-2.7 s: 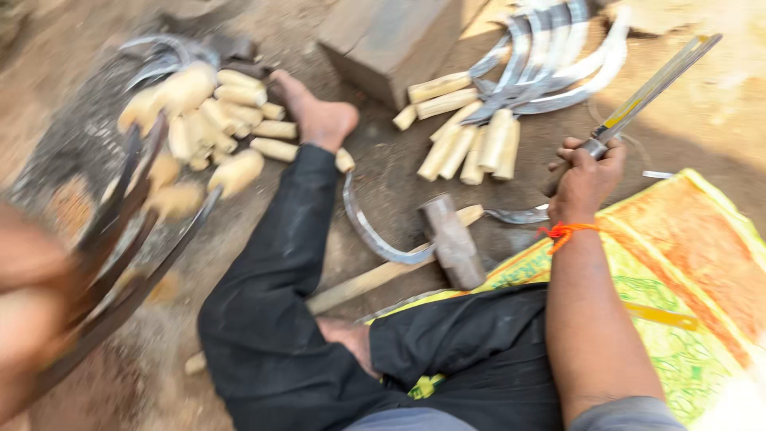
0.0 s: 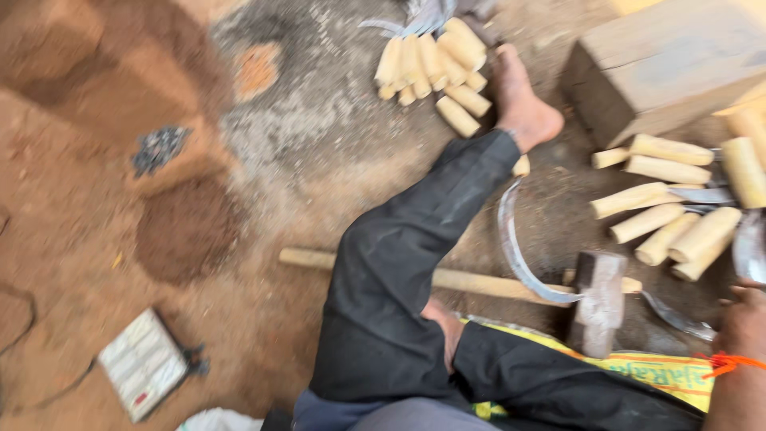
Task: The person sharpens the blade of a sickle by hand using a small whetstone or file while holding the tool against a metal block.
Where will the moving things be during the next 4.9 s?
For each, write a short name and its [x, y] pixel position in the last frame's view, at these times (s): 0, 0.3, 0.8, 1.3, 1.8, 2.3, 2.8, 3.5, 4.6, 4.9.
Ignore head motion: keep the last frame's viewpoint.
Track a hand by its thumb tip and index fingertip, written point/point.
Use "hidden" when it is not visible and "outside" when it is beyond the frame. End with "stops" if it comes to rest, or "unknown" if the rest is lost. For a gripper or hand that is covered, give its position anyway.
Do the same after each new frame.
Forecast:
flat metal file with dark handle: hidden outside outside outside outside outside outside [702, 241] [636, 287] [625, 250]
left hand: [549, 96]/[510, 49] [581, 93]/[530, 48] [583, 96]/[536, 40] [576, 100]/[532, 45] [578, 105]/[538, 49] [576, 110]/[544, 48] [583, 112]/[545, 51] [595, 115]/[555, 51] [743, 263]/outside [543, 235]/[560, 187]
right hand: [740, 304]/outside [729, 291]/[761, 286] [727, 283]/[757, 277] [717, 280]/[746, 273] [713, 285]/[738, 276] [717, 287]/[741, 278] [721, 288]/[746, 278] [676, 293]/[682, 274] [632, 301]/[630, 281] [630, 299]/[634, 281]

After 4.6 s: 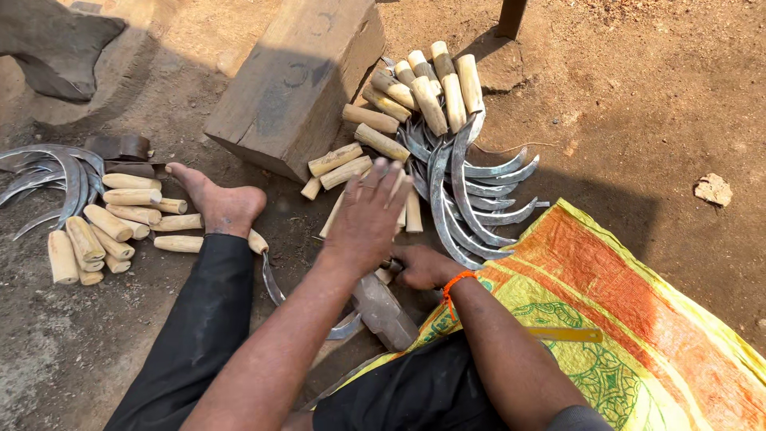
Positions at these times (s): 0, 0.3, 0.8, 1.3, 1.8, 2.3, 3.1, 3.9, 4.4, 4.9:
sickle with pale wooden handle: [269, 283] [269, 283] [269, 283] [269, 308] [284, 300] [283, 308] [297, 293] stops
flat metal file with dark handle: [393, 263] [355, 254] [478, 213] [400, 365] [345, 370] [313, 349] [356, 395] [312, 352] [318, 333] [324, 305]
left hand: [392, 222]/[404, 178] [280, 317]/[254, 274] [274, 364]/[273, 321] [309, 324]/[307, 325] [326, 326]/[321, 324] [328, 331]/[325, 333] [337, 319]/[332, 319] [337, 323]/[332, 327] stops
right hand: [398, 276]/[387, 262] [387, 283]/[381, 268] [474, 296]/[476, 264] outside/[417, 398] outside/[361, 376] [325, 393]/[322, 353] outside/[378, 417] [328, 396]/[318, 356] [338, 374]/[326, 339] [339, 361]/[341, 315]

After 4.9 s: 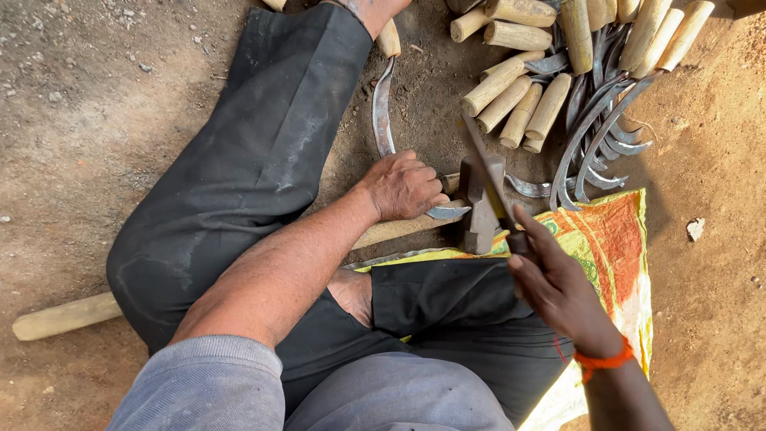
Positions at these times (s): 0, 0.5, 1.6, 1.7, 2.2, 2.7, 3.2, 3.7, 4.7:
flat metal file with dark handle: [499, 192] [479, 244] [481, 197] [485, 227] [466, 219] [481, 236] [475, 225] [444, 183] [486, 246]
left hand: [442, 200]/[420, 197] [444, 206]/[422, 199] [447, 200]/[425, 195] [449, 196]/[427, 195] [449, 203]/[429, 197] [452, 202]/[431, 195] [453, 202]/[434, 195] [445, 202]/[440, 199] [450, 208]/[435, 202]
right hand: [515, 263]/[519, 215] [508, 306]/[505, 261] [500, 261]/[501, 220] [512, 283]/[511, 238] [489, 275]/[486, 231] [505, 298]/[500, 248] [497, 290]/[495, 246] [466, 244]/[466, 208] [515, 315]/[511, 260]

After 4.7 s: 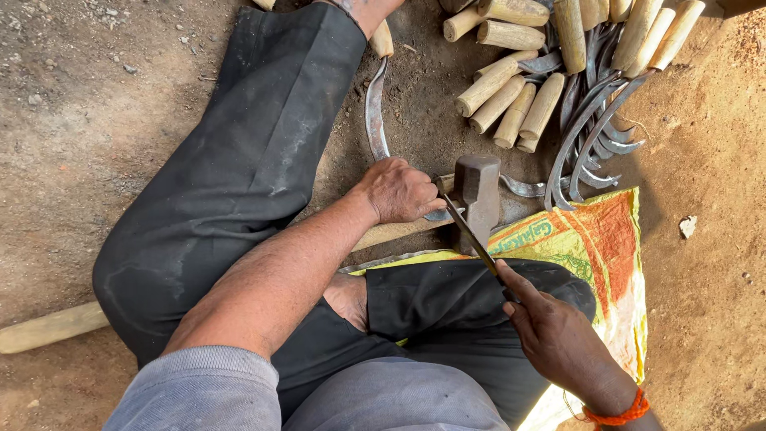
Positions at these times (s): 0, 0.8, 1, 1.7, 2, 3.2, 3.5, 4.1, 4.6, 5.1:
flat metal file with dark handle: [476, 244] [454, 217] [471, 238] [441, 194] [447, 203] [453, 205] [473, 237] [437, 183] [456, 211] [475, 242]
right hand: [507, 310]/[501, 257] [472, 267]/[471, 230] [491, 295]/[488, 256] [468, 249]/[461, 212] [476, 258]/[472, 221] [475, 258]/[473, 222] [495, 292]/[493, 248] [459, 242]/[457, 206] [476, 266]/[474, 225] [497, 295]/[494, 251]

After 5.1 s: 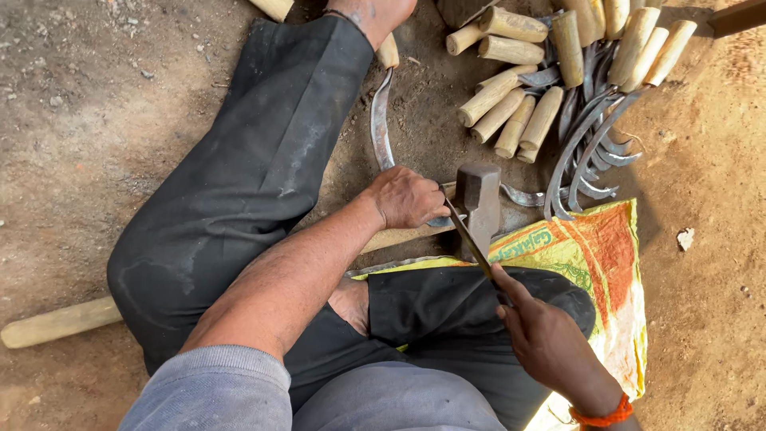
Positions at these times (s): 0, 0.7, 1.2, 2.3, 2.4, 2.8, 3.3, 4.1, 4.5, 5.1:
flat metal file with dark handle: [475, 249] [449, 196] [470, 226] [454, 200] [464, 218] [458, 211] [477, 248] [447, 206] [440, 198] [466, 244]
right hand: [498, 301]/[494, 257] [474, 249]/[471, 211] [494, 283]/[492, 239] [473, 258]/[472, 220] [481, 277]/[484, 233] [478, 270]/[478, 230] [495, 301]/[493, 258] [469, 260]/[466, 224] [464, 253]/[460, 219] [485, 290]/[481, 251]

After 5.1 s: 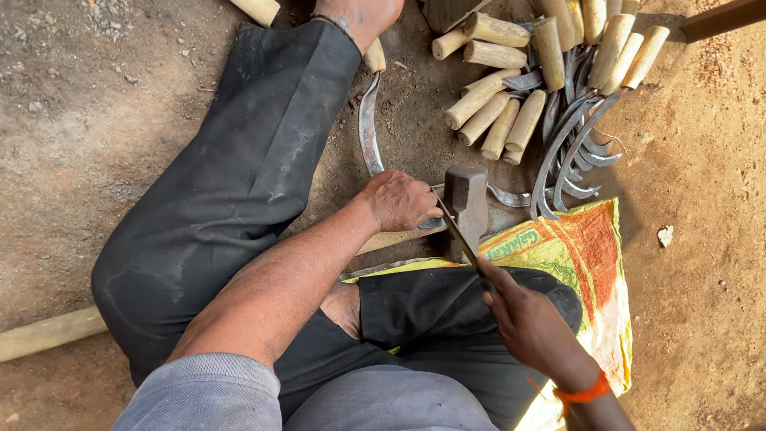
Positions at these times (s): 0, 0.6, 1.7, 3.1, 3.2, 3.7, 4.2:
sickle with pale wooden handle: [369, 141] [364, 135] [362, 133] [416, 246] [389, 247] [336, 278] [328, 263]
flat metal file with dark handle: [464, 245] [474, 246] [462, 199] [507, 221] [500, 232] [433, 212] [437, 200]
left hand: [437, 215]/[416, 209] [441, 210]/[417, 205] [444, 207]/[413, 204] [375, 318]/[366, 270] [353, 349]/[341, 293] [310, 407]/[310, 343] [297, 398]/[301, 333]
right hand: [483, 291]/[479, 252] [501, 294]/[494, 256] [473, 250]/[478, 213] [501, 246]/[494, 236] [501, 246]/[490, 245] [437, 225]/[440, 188] [441, 214]/[445, 178]

